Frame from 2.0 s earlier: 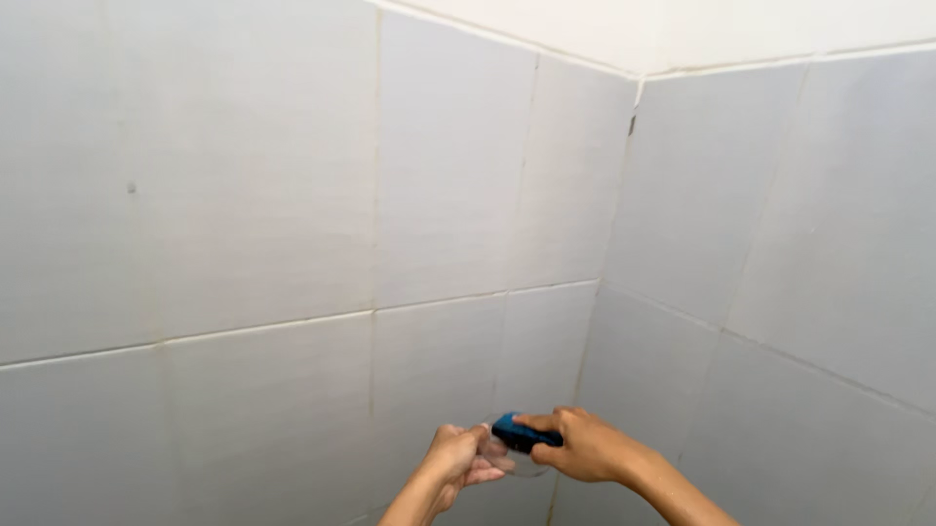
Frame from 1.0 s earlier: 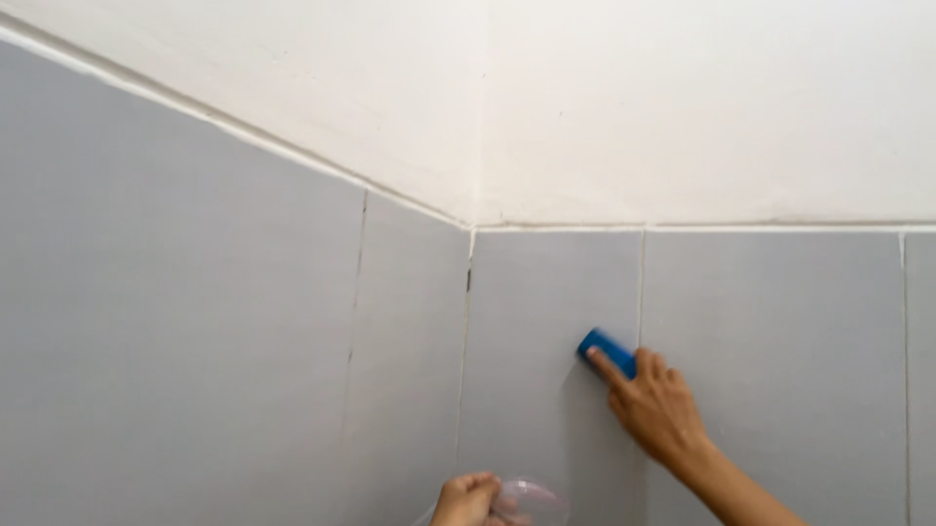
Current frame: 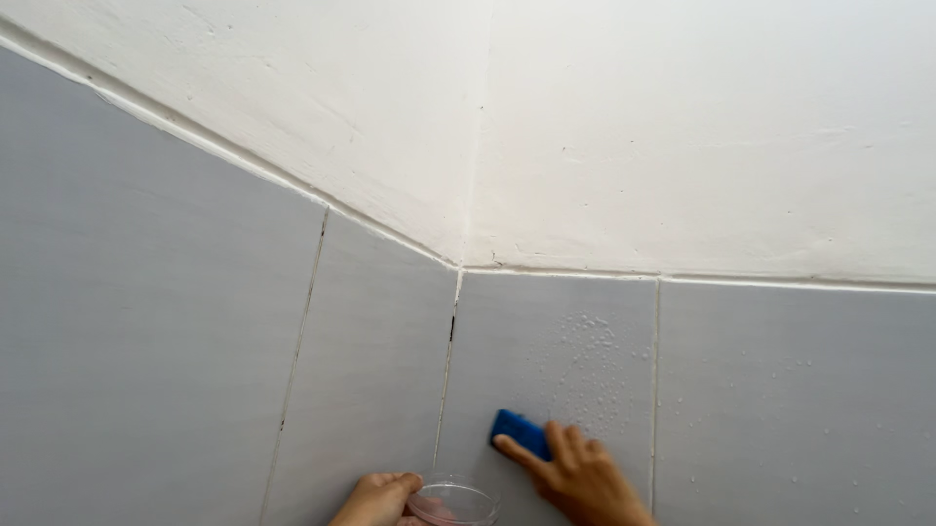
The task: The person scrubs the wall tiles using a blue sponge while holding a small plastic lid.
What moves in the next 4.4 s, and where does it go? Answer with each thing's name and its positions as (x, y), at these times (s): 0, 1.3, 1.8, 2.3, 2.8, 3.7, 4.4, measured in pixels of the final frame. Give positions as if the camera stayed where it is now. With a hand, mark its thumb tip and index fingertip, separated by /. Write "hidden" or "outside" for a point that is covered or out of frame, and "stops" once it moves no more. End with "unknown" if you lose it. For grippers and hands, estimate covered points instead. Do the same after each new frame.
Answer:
blue and black scrubbing sponge: (524, 437) (543, 324) (516, 313) (515, 295) (507, 280) (577, 329) (579, 296)
small clear round plastic lid: (452, 506) (487, 505) (481, 502) (502, 505) (503, 514) (525, 493) (453, 447)
left hand: (412, 480)/(421, 488) (450, 478)/(455, 482) (448, 484)/(454, 484) (475, 491)/(474, 488) (471, 486)/(478, 489) (484, 469)/(502, 475) (407, 434)/(424, 436)
right hand: (542, 457)/(498, 431) (543, 365)/(523, 319) (516, 352)/(495, 308) (513, 330)/(492, 287) (507, 319)/(486, 276) (582, 366)/(553, 316) (571, 335)/(562, 286)

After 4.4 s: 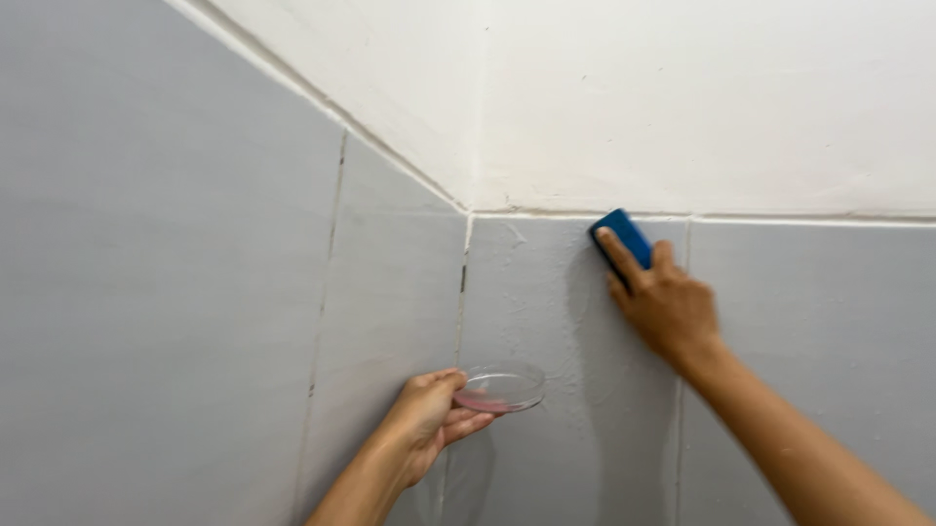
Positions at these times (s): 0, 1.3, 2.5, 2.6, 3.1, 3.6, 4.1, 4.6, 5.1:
blue and black scrubbing sponge: (623, 244) (610, 380) (623, 320) (617, 266) (545, 277) (550, 272) (553, 316) (580, 363) (559, 402)
small clear round plastic lid: (499, 389) (518, 408) (508, 419) (504, 427) (508, 466) (536, 473) (537, 482) (568, 486) (558, 497)
left hand: (455, 376)/(466, 379) (480, 392)/(481, 388) (463, 399)/(469, 403) (459, 405)/(471, 412) (464, 432)/(468, 431) (492, 435)/(498, 435) (495, 441)/(501, 447) (527, 452)/(526, 444) (520, 461)/(522, 460)
right hand: (612, 283)/(606, 234) (621, 412)/(586, 370) (639, 349)/(595, 319) (616, 306)/(593, 261) (554, 313)/(527, 278) (556, 313)/(525, 279) (562, 352)/(530, 317) (599, 392)/(564, 364) (590, 423)/(545, 399)

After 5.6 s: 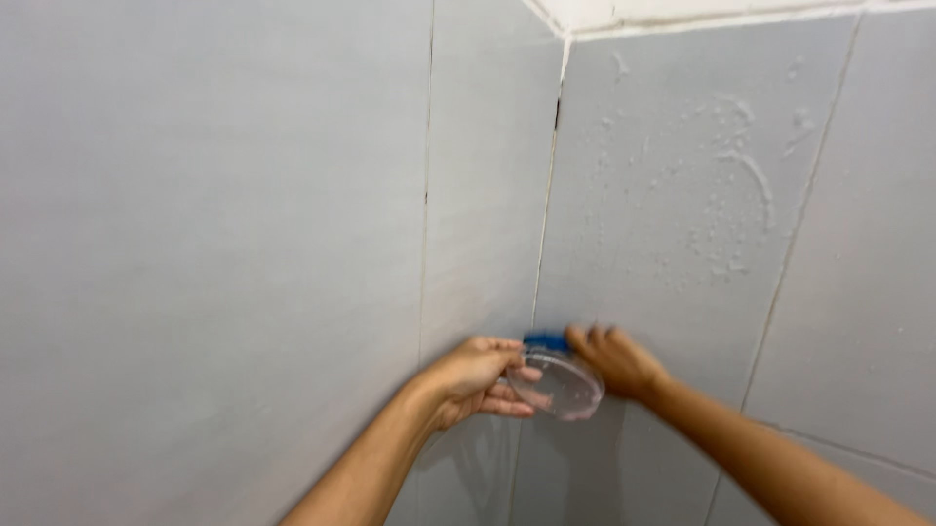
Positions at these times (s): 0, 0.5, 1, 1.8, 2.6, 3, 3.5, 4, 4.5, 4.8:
blue and black scrubbing sponge: (553, 346) (560, 363) (605, 367) (691, 279) (706, 438) (750, 360) (836, 341) outside outside (831, 487)
small clear round plastic lid: (554, 383) (547, 394) (570, 392) (566, 338) (585, 361) (582, 372) (592, 377) (693, 393) (757, 414) (756, 421)
left hand: (514, 349)/(520, 344) (512, 368)/(508, 352) (533, 367)/(527, 350) (530, 328)/(519, 313) (546, 347)/(536, 332) (544, 357)/(533, 344) (555, 357)/(540, 346) (655, 383)/(630, 363) (720, 405)/(689, 383) (721, 412)/(689, 392)
right hand: (582, 359)/(564, 336) (592, 378)/(578, 364) (638, 377)/(592, 364) (696, 323)/(665, 288) (740, 444)/(678, 441) (766, 384)/(721, 358) (796, 370)/(814, 322) outside outside (832, 522)/(834, 473)

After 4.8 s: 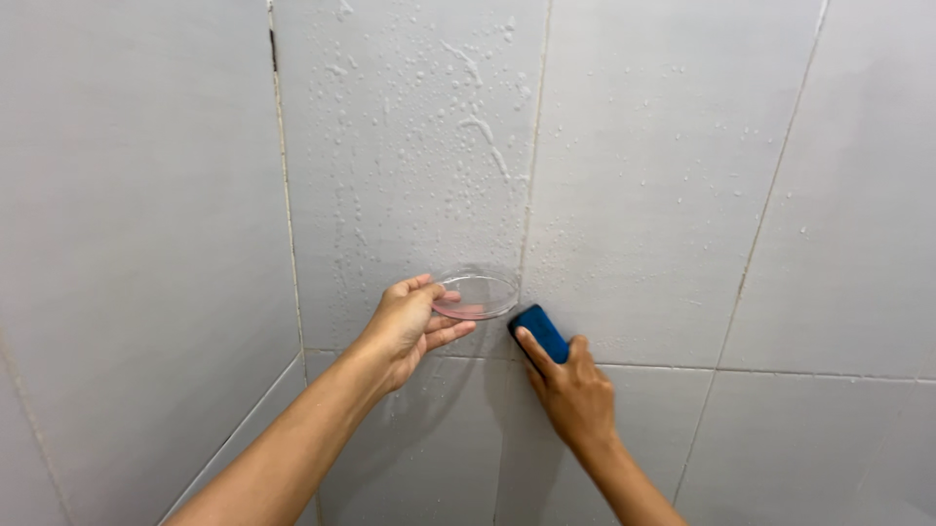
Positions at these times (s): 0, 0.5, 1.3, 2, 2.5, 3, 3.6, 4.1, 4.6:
blue and black scrubbing sponge: (540, 336) (608, 333) (715, 146) (413, 143) (441, 102) (439, 23) (384, 28) outside outside
small clear round plastic lid: (474, 292) (463, 290) (419, 257) (351, 261) (322, 187) (307, 176) (337, 145) (328, 137) (319, 136)
left hand: (437, 289)/(423, 276) (426, 285)/(413, 271) (372, 253)/(373, 240) (307, 248)/(309, 239) (262, 180)/(282, 173) (248, 167)/(293, 173) (277, 123)/(315, 133) (270, 109)/(297, 121) (264, 111)/(275, 121)
right hand: (543, 364)/(538, 325) (591, 357)/(606, 316) (654, 172)/(711, 116) (417, 190)/(387, 130) (438, 158)/(416, 88) (424, 86)/outside (397, 67)/outside (359, 22)/outside (332, 9)/outside

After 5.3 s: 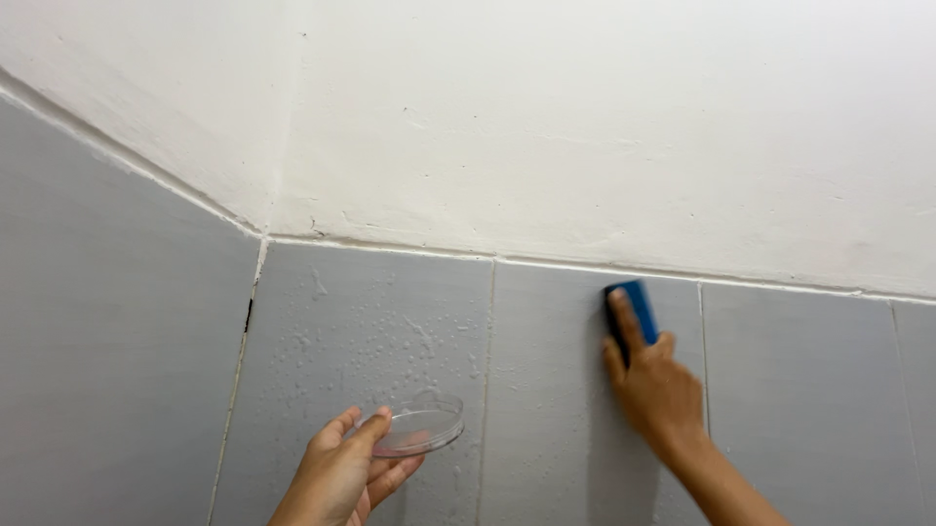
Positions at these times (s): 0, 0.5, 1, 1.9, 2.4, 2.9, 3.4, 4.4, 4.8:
blue and black scrubbing sponge: (630, 317) (615, 324) (633, 333) (629, 418) (610, 464) outside outside outside (586, 433)
small clear round plastic lid: (411, 427) (410, 416) (452, 416) (526, 416) (522, 444) (503, 476) (494, 506) outside outside
left hand: (383, 407)/(354, 416) (386, 399)/(353, 403) (432, 400)/(402, 405) (506, 403)/(467, 406) (503, 431)/(461, 435) (485, 466)/(440, 473) (476, 495)/(429, 497) outside outside
right hand: (597, 344)/(611, 292) (601, 359)/(601, 308) (620, 372)/(614, 320) (628, 454)/(602, 420) (621, 494)/(584, 472) outside outside outside (585, 473)/(570, 429)

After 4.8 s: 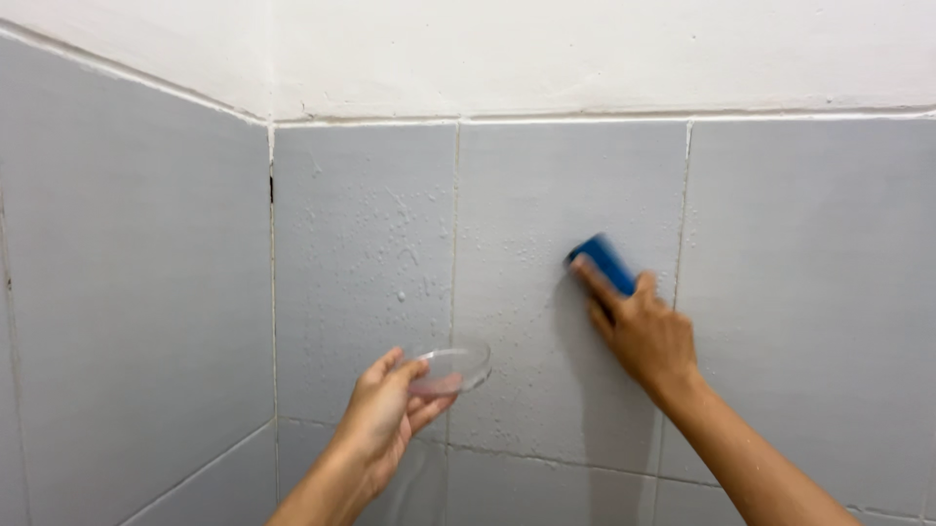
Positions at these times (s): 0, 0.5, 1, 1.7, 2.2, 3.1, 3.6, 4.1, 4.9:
blue and black scrubbing sponge: (603, 269) (592, 275) (630, 343) (762, 124) (777, 96) (793, 129) (817, 151) (792, 155) (733, 157)
small clear round plastic lid: (446, 368) (431, 380) (505, 398) (608, 262) (615, 229) (649, 235) (660, 258) (655, 256) (648, 247)
left hand: (420, 358)/(393, 355) (404, 371)/(379, 363) (469, 378)/(455, 368) (572, 254)/(567, 257) (583, 217)/(577, 225) (625, 218)/(598, 233) (647, 245)/(595, 253) (648, 241)/(589, 249) (647, 229)/(588, 239)
right hand: (599, 307)/(584, 265) (593, 309)/(574, 270) (644, 370)/(604, 343) (732, 154)/(762, 94) (747, 132)/(764, 70) (757, 158)/(775, 101) (772, 182)/(795, 123) (754, 184)/(771, 125) (711, 189)/(716, 136)

